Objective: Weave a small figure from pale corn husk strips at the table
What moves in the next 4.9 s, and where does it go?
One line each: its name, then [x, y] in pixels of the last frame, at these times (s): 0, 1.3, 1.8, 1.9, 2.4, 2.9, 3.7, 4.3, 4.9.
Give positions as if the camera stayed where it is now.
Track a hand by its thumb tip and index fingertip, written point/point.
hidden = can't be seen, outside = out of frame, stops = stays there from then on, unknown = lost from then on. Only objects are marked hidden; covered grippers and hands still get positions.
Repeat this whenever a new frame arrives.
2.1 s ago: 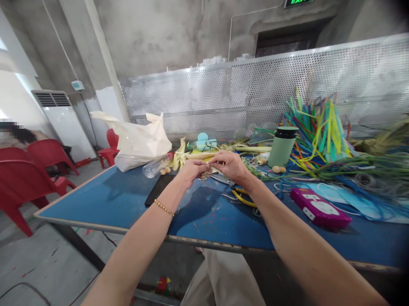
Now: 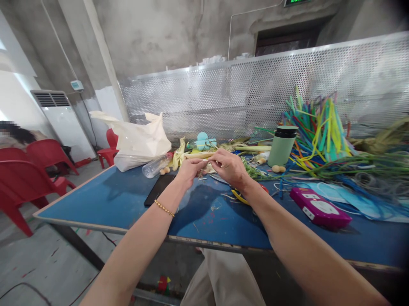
small pale corn husk figure: [207, 162] [209, 166] [204, 166] [205, 166] [200, 168] [205, 163] stops
left hand: [211, 162]/[209, 163] [216, 175]/[213, 172] [209, 158]/[205, 163] [209, 161]/[204, 165] [207, 167]/[201, 168] [209, 164]/[206, 164] [209, 164]/[205, 163] [206, 164]/[203, 162] [214, 164]/[207, 164]
right hand: [211, 161]/[208, 164] [213, 160]/[211, 161] [208, 166]/[204, 168] [208, 167]/[204, 169] [203, 172]/[203, 173] [206, 163]/[202, 163] [210, 161]/[209, 164] stops

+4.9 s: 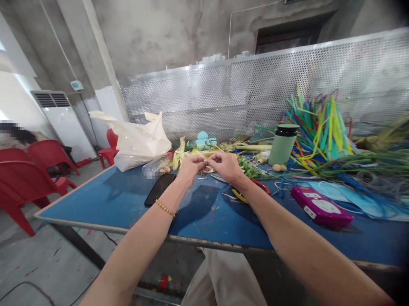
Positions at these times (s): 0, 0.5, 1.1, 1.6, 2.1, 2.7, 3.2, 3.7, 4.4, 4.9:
left hand: [214, 163]/[208, 164] [207, 161]/[207, 163] [209, 160]/[206, 163] [211, 161]/[208, 162] [213, 161]/[210, 162] [207, 158]/[203, 161] [201, 159]/[199, 159] [205, 159]/[202, 161] [206, 159]/[202, 161] [209, 158]/[204, 162]

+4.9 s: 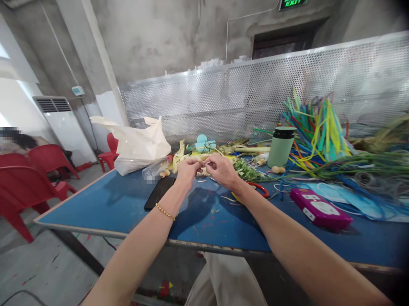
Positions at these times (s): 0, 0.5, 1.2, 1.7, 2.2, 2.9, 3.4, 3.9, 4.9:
left hand: [208, 161]/[203, 165] [210, 164]/[206, 167] [213, 169]/[209, 170] [206, 166]/[203, 169] [207, 167]/[203, 170] [207, 170]/[204, 171] [207, 167]/[203, 168] [206, 168]/[205, 167] [208, 174]/[204, 176]
right hand: [207, 165]/[205, 166] [209, 164]/[208, 165] [207, 168]/[210, 168] [206, 165]/[209, 171] [206, 168]/[211, 172] [211, 169]/[212, 172] [210, 166]/[211, 164] [205, 166]/[205, 167] [205, 168]/[206, 170]

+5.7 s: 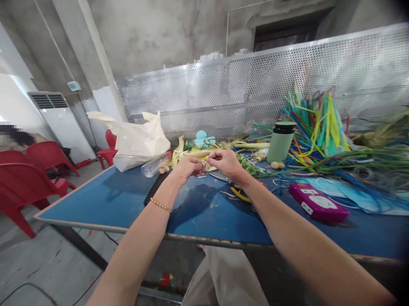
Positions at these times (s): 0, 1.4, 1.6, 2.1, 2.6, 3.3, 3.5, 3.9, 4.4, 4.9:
left hand: [208, 167]/[205, 168] [211, 167]/[206, 168] [210, 168]/[206, 168] [206, 165]/[204, 165] [206, 166]/[203, 165] [210, 170]/[205, 170] [210, 171]/[206, 171] [209, 173]/[206, 172] stops
right hand: [206, 160]/[209, 163] [204, 163]/[208, 163] [202, 163]/[208, 164] [208, 159]/[208, 157] [203, 164]/[203, 165] [209, 162]/[210, 166] [210, 163]/[210, 166] [208, 165]/[207, 167] [211, 166]/[209, 169] [210, 164]/[209, 171]

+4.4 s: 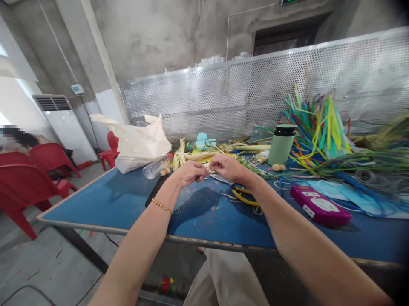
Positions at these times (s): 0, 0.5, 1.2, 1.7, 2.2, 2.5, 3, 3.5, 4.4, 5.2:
left hand: [210, 176]/[207, 175] [211, 177]/[208, 176] [211, 178]/[209, 175] [210, 177]/[206, 175] [208, 177]/[206, 177] [211, 172]/[208, 171] [208, 168]/[206, 167] [210, 169]/[208, 167] [210, 173]/[207, 171] [210, 173]/[207, 171]

